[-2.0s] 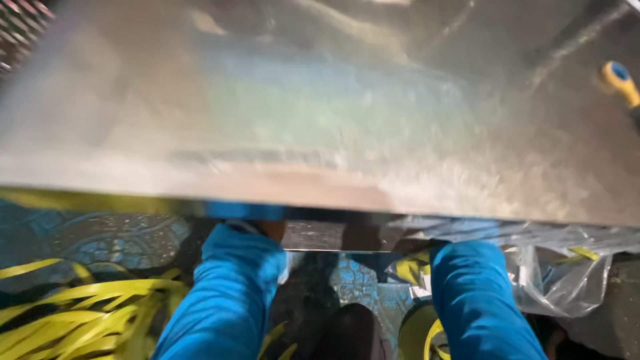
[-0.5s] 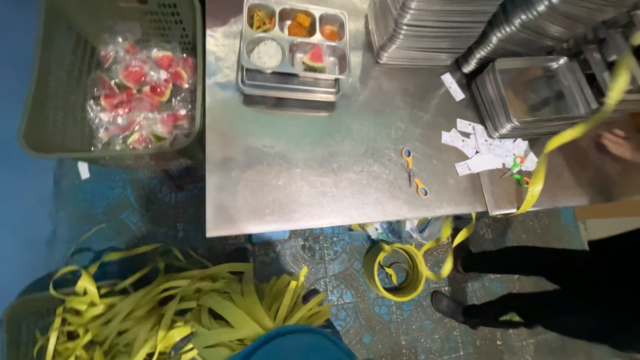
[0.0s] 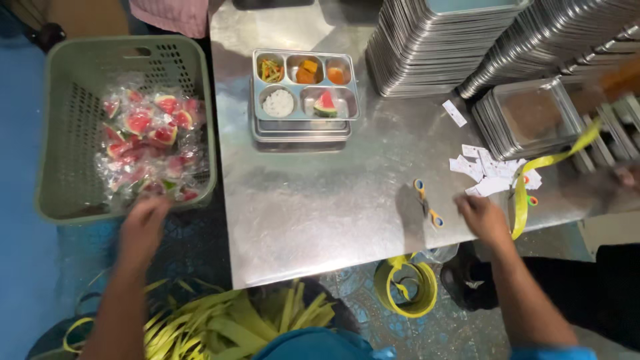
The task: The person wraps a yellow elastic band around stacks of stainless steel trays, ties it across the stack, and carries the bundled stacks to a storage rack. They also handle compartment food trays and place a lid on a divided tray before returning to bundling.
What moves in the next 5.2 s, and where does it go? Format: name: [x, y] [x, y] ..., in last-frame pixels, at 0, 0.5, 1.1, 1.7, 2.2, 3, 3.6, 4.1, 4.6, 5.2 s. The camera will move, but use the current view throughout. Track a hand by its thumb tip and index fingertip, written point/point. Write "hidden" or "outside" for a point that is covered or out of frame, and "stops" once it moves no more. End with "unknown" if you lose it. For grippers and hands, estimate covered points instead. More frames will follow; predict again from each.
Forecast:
lidded steel meal tray: [304, 86] [304, 86] [296, 89] [315, 198] [314, 204] [231, 173] [310, 207] [315, 207] [294, 196] [327, 183]
lidded steel meal tray: [300, 131] [301, 131] [298, 135] [326, 241] [327, 235] stops
lidded steel meal tray: hidden hidden hidden [280, 30] [276, 31] [341, 154] [354, 234] stops
lidded steel meal tray: hidden hidden hidden hidden hidden hidden [281, 44] [275, 31] [335, 70] [336, 249]
left hand: [189, 186]/[193, 189] [231, 87]/[247, 98] [241, 82]/[253, 92] [272, 222]/[255, 214] [275, 230]/[260, 219] [179, 222]/[168, 202] [264, 230]/[247, 216] [273, 233]/[247, 217] [242, 218]/[230, 214] [275, 200]/[263, 199]
right hand: [452, 200]/[455, 205] [373, 76]/[338, 90] [333, 94]/[331, 95] [362, 170]/[359, 163] [297, 37]/[304, 46] [376, 180]/[378, 177] [378, 166]/[372, 166] [299, 39]/[301, 47] [382, 92]/[383, 95] [397, 204]/[395, 193]

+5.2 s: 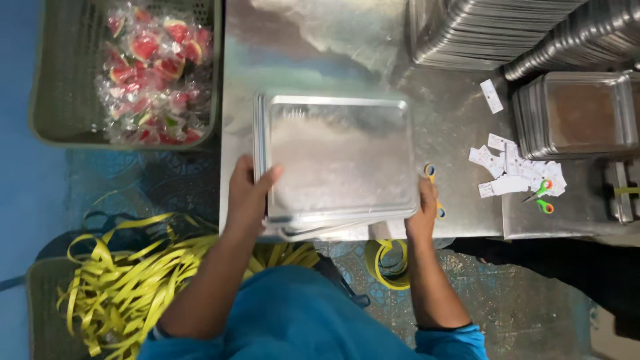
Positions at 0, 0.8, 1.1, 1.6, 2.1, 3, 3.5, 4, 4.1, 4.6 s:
lidded steel meal tray: [338, 160] [318, 190] [319, 186] [325, 121] [341, 139] [324, 131] [330, 122] [315, 123] [322, 127] [351, 149]
lidded steel meal tray: [335, 226] hidden hidden hidden hidden [316, 175] stops
lidded steel meal tray: hidden outside outside [386, 9] [347, 210] [321, 170] stops
white paper label: hidden hidden hidden hidden hidden hidden hidden [326, 273] [341, 307] [368, 133]
left hand: [278, 169]/[266, 165] [259, 206]/[237, 179] [259, 220]/[246, 198] [221, 138]/[221, 117] [279, 144]/[275, 146] [255, 146]/[258, 126] [255, 134]/[263, 115] [256, 138]/[252, 112] [262, 139]/[251, 111] [344, 137]/[342, 115]
right hand: [408, 190]/[408, 177] outside outside [438, 98]/[435, 96] [430, 187]/[428, 171] [330, 239]/[335, 216] [343, 218]/[339, 201] [332, 280]/[328, 280] [345, 305]/[347, 305] [386, 132]/[395, 148]

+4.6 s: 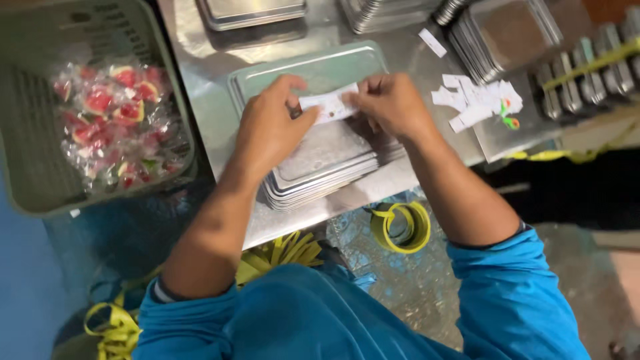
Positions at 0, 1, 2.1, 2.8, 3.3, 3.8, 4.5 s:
white paper label: [329, 104] [329, 92] [324, 118] stops
yellow plastic strap: hidden hidden hidden hidden [302, 14] [281, 85] [204, 216]
left hand: [310, 113]/[302, 97] [308, 94]/[309, 92] [245, 314]/[241, 301] unknown
right hand: [344, 99]/[356, 110] [354, 82]/[363, 96] unknown

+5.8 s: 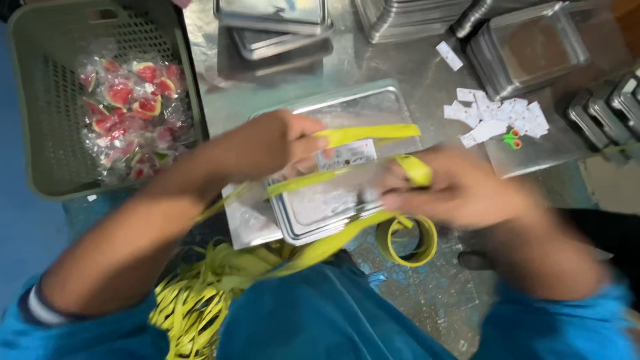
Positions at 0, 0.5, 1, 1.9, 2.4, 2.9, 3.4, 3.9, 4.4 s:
lidded steel meal tray: [340, 165] [340, 165] [339, 166] [288, 186] [350, 159] stops
yellow plastic strap: [345, 160] [332, 166] [318, 180] [271, 197] [346, 156] [312, 158] [321, 139] [335, 139] [323, 145]
left hand: [331, 142]/[333, 153] [289, 191]/[287, 184] [297, 172]/[293, 166] [234, 190]/[232, 184] [323, 165]/[321, 159] [309, 143]/[322, 150] [319, 147]/[319, 135] [331, 138]/[331, 139] [335, 73]/[314, 86]
right hand: [385, 203]/[374, 195] [393, 95]/[385, 89] [349, 138]/[337, 134] [344, 195]/[333, 187] [446, 266]/[410, 246] [256, 103]/[245, 79] [342, 145]/[335, 103] [357, 181]/[360, 176] [377, 285]/[389, 273]

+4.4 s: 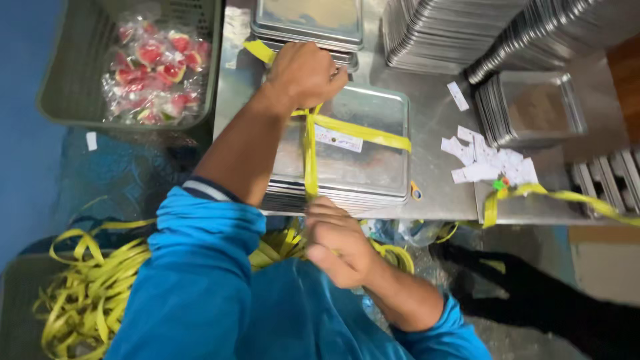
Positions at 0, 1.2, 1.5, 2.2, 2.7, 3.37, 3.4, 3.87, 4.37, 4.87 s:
yellow plastic strap: [312, 122] [325, 141] [326, 139] [325, 140] [337, 135] [339, 140] [339, 139] [331, 148] [329, 138] [331, 130]
left hand: [342, 70]/[322, 79] [311, 131]/[314, 142] [297, 103]/[304, 108] [315, 114]/[299, 103] [342, 148]/[336, 136] [339, 136]/[335, 129] [339, 136]/[335, 130] [317, 128]/[321, 148] [326, 139]/[326, 148] [328, 147]/[326, 137]
right hand: [321, 247]/[338, 246] [340, 90]/[324, 89] [345, 132]/[343, 135] [335, 148]/[322, 133] [324, 51]/outside [341, 164]/[345, 154] [340, 164]/[345, 155] [437, 237]/[440, 224] outside [340, 146]/[337, 132]

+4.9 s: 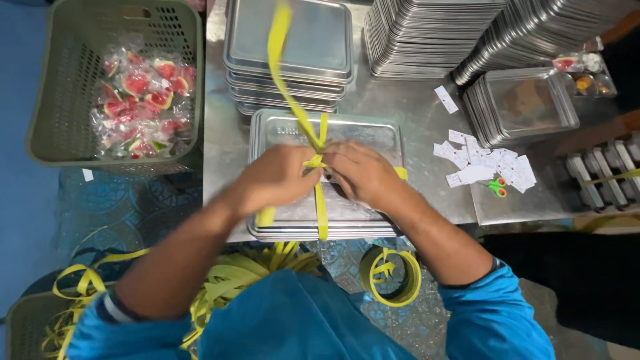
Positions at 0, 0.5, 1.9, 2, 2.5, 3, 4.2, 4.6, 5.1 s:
lidded steel meal tray: [328, 172] [328, 172] [328, 172] [328, 172] [360, 262] [357, 333] [372, 225] [380, 226] hidden
yellow plastic strap: [320, 160] [325, 161] [309, 154] [310, 154] [357, 280] [333, 319] [341, 200] [355, 196] hidden
left hand: [319, 173]/[317, 163] [326, 163]/[330, 165] [214, 72]/[205, 60] [242, 150]/[215, 123] [302, 295]/[282, 229] [311, 321]/[309, 314] [333, 181]/[328, 177] [311, 207]/[304, 203] [203, 219]/[217, 199]
right hand: [330, 173]/[326, 160] [334, 181]/[345, 165] [363, 179]/[369, 157] [327, 174]/[340, 123] [351, 287]/[359, 261] [321, 322]/[330, 315] [338, 198]/[359, 205] [351, 184]/[373, 188] [283, 275]/[281, 269]

